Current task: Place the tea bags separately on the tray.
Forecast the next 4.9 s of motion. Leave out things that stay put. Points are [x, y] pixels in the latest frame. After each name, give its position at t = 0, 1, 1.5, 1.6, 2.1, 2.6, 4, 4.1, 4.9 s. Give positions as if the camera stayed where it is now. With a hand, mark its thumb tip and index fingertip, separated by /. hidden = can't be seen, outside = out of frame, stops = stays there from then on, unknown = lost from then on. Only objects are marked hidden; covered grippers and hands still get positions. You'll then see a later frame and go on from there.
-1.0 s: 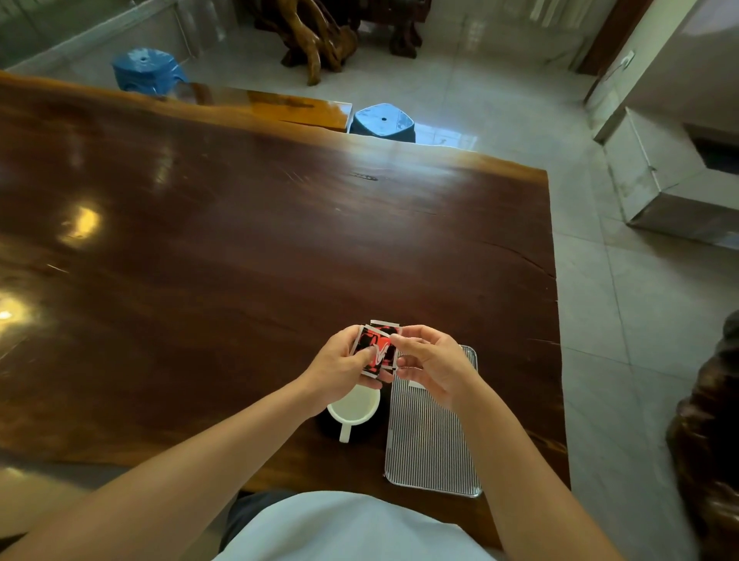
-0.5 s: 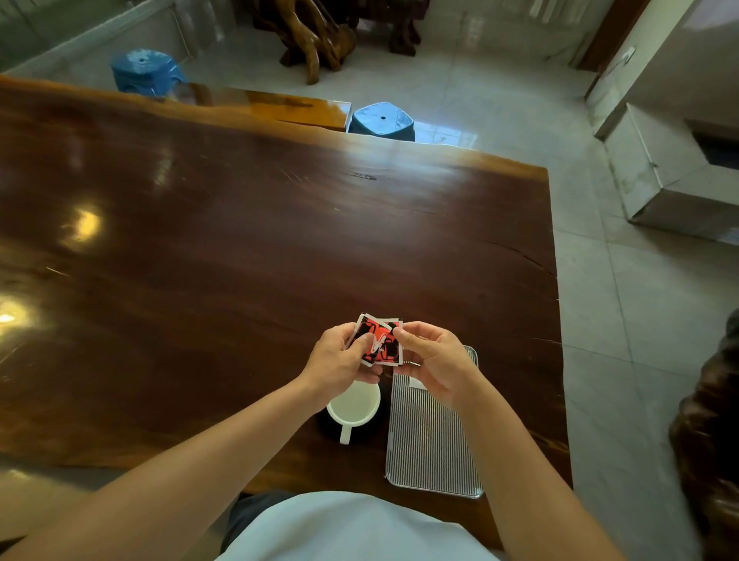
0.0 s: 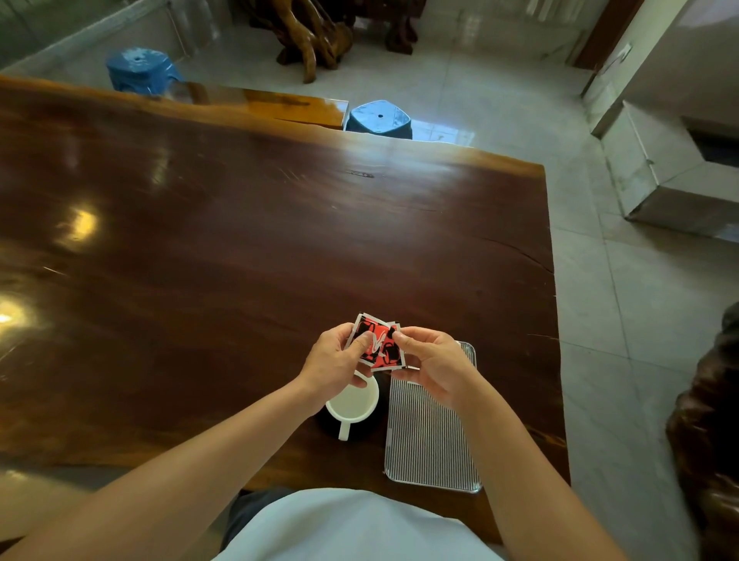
red and black tea bag packet: [368, 337] [353, 334] [377, 359] [376, 358] [373, 357] [378, 353] [371, 389] [360, 389] [416, 411]
red and black tea bag packet: [389, 348] [395, 346] [397, 359] [396, 360] [389, 361] [398, 356] [408, 392] [416, 391] [457, 421]
left hand: [372, 333]/[376, 334] [355, 330]/[361, 332] [389, 361]/[392, 351] [393, 361]/[393, 350] [383, 361]/[388, 346] [386, 359]/[384, 351] [381, 404]/[375, 383] [370, 399]/[362, 381] [421, 425]/[418, 439]
right hand: [393, 333]/[383, 337] [392, 338]/[391, 336] [390, 355]/[392, 349] [389, 357]/[391, 349] [385, 359]/[381, 350] [389, 352]/[397, 353] [401, 400]/[402, 385] [414, 395]/[412, 382] [460, 436]/[464, 424]

